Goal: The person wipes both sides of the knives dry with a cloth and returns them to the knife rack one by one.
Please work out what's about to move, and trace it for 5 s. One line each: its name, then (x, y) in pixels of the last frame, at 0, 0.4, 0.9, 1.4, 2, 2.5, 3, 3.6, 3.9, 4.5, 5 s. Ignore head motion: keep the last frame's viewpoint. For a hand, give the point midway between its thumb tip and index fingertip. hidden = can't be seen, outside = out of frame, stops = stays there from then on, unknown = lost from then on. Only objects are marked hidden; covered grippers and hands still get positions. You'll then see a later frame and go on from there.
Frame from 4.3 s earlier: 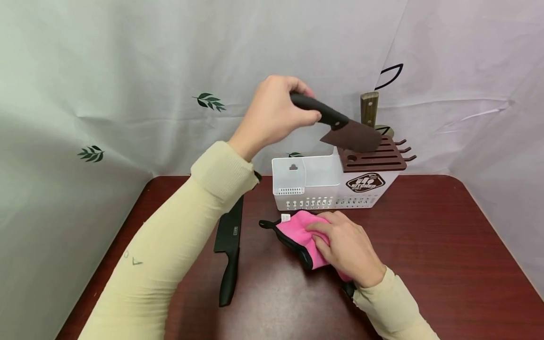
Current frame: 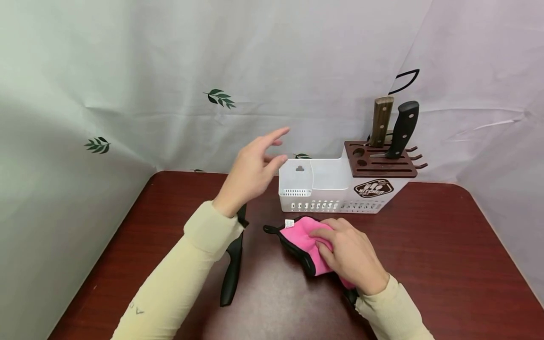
all-black knife with square tip: (235, 247) (235, 247) (235, 247) (235, 247) (232, 240) (227, 230) (230, 219) (256, 213) (273, 216) (288, 220) (290, 223)
pink cloth with black trim: (311, 245) (311, 245) (311, 245) (311, 245) (311, 245) (312, 238) (310, 230) (303, 227) (293, 230) (285, 234) (284, 232)
left hand: (285, 143) (243, 176) (219, 225) (228, 269) (227, 273) (221, 264) (225, 257) (249, 256) (263, 265) (271, 277) (272, 279)
right hand: (310, 240) (312, 240) (312, 240) (314, 239) (314, 239) (312, 235) (312, 229) (305, 227) (298, 230) (287, 236) (284, 232)

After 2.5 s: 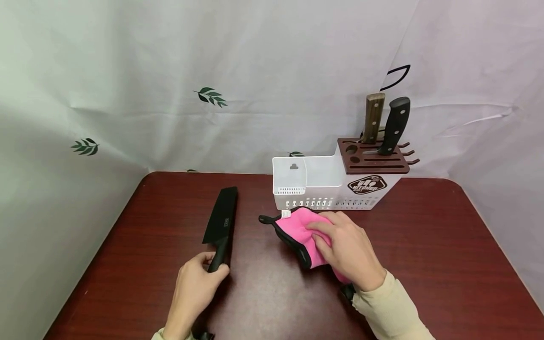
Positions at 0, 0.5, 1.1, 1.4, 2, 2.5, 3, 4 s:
all-black knife with square tip: (220, 230) (222, 219) (248, 213) (265, 215) (281, 219) (282, 222) (284, 229) (286, 227)
pink cloth with black trim: (307, 236) (305, 229) (296, 226) (287, 229) (278, 233) (278, 231) (294, 214) (323, 199)
left hand: (215, 265) (219, 257) (244, 256) (257, 265) (266, 277) (266, 279) (268, 283) (265, 286)
right hand: (307, 234) (306, 227) (299, 226) (291, 229) (281, 235) (278, 232) (297, 211) (325, 197)

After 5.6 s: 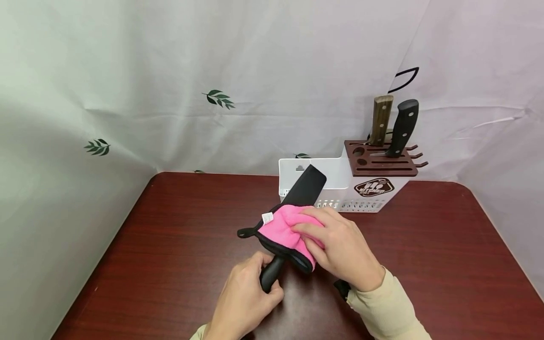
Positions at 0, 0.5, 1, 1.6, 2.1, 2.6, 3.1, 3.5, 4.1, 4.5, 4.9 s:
all-black knife with square tip: (289, 225) (292, 231) (292, 231) (295, 229) (284, 219) (275, 215) (268, 212) (266, 210) (268, 209) (271, 211) (275, 215)
pink cloth with black trim: (290, 233) (299, 224) (314, 210) (330, 202) (319, 212) (306, 222) (303, 221) (304, 217) (304, 217) (304, 216) (300, 220)
left hand: (270, 280) (273, 283) (273, 285) (271, 282) (263, 276) (261, 269) (259, 262) (259, 258) (256, 258) (264, 260) (265, 256)
right hand: (293, 234) (301, 224) (318, 208) (333, 200) (322, 209) (308, 222) (308, 220) (309, 217) (309, 217) (309, 216) (305, 219)

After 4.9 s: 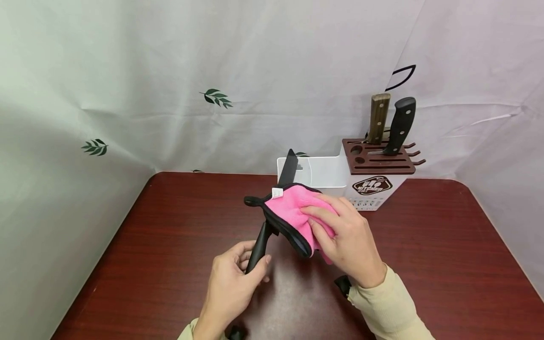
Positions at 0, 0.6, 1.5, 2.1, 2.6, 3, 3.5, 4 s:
all-black knife with square tip: (273, 213) (282, 219) (289, 224) (299, 231) (301, 232) (303, 232) (294, 226) (286, 222)
pink cloth with black trim: (298, 218) (291, 225) (299, 220) (318, 206) (330, 200) (340, 197) (332, 201) (316, 212)
left hand: (264, 255) (272, 260) (273, 272) (279, 277) (279, 281) (279, 283) (274, 272) (270, 265)
right hand: (303, 218) (295, 225) (300, 219) (318, 204) (330, 194) (339, 191) (331, 198) (315, 212)

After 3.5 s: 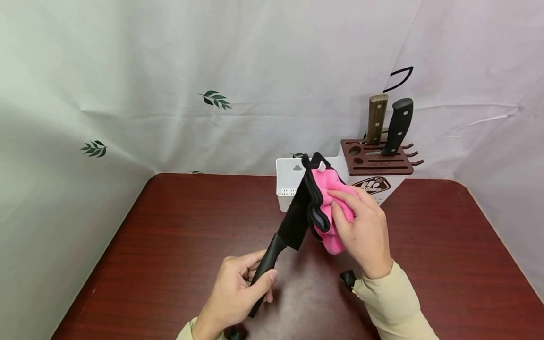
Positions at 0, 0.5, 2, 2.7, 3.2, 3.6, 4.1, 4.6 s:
all-black knife with square tip: (293, 227) (285, 222) (290, 228) (298, 234) (299, 233) (294, 229) (286, 223) (279, 219)
pink cloth with black trim: (331, 201) (315, 213) (302, 218) (325, 204) (333, 200) (329, 203) (318, 212) (308, 218)
left hand: (273, 272) (269, 266) (276, 271) (277, 282) (277, 280) (272, 275) (269, 263) (266, 261)
right hand: (330, 198) (314, 212) (302, 217) (324, 200) (331, 195) (327, 199) (317, 207) (307, 216)

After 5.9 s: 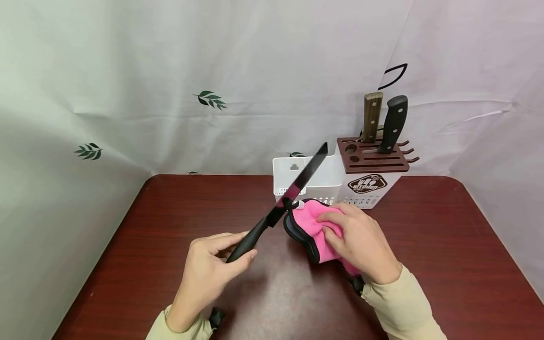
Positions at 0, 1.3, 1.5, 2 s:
all-black knife with square tip: (280, 208) (308, 176) (313, 167) (331, 143)
left hand: (249, 246) (273, 191) (275, 174) (299, 132)

